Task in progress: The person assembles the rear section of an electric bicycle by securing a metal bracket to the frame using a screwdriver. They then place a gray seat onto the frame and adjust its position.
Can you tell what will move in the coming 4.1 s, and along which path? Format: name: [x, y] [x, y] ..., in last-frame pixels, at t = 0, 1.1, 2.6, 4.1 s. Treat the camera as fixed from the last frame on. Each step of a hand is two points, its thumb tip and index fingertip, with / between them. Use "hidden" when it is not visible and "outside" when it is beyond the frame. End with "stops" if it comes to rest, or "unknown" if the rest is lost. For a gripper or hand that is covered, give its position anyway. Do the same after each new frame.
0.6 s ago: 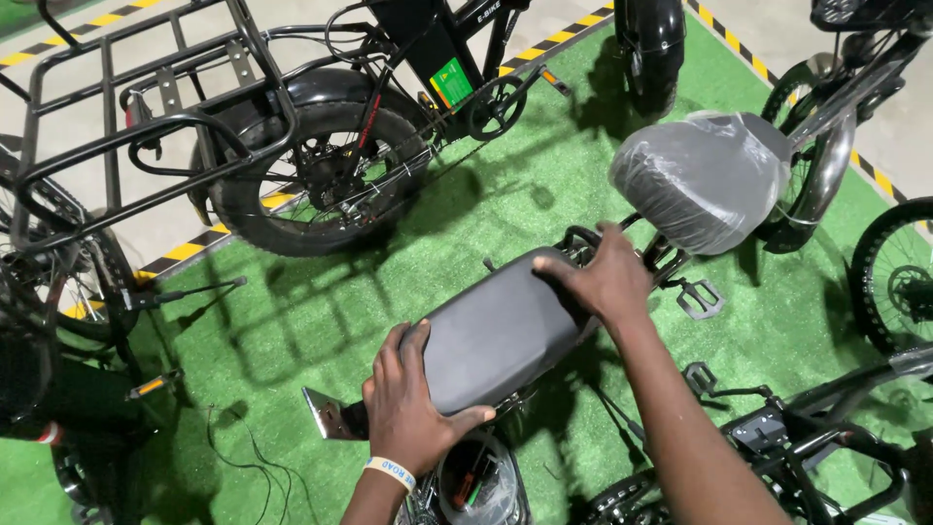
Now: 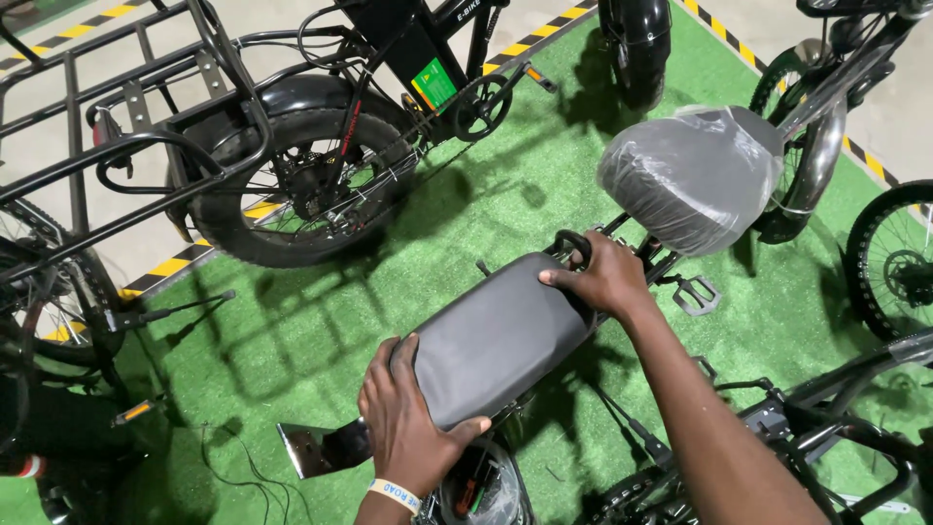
gray padded rear seat: [493, 340] [494, 331] [495, 307] [482, 279]
left hand: [496, 412]/[413, 335] [428, 392]/[365, 361] [440, 423]/[389, 374] [442, 509]/[421, 495]
right hand: [539, 273]/[571, 242] [569, 251]/[579, 250] [548, 365]/[580, 362] [475, 484]/[505, 481]

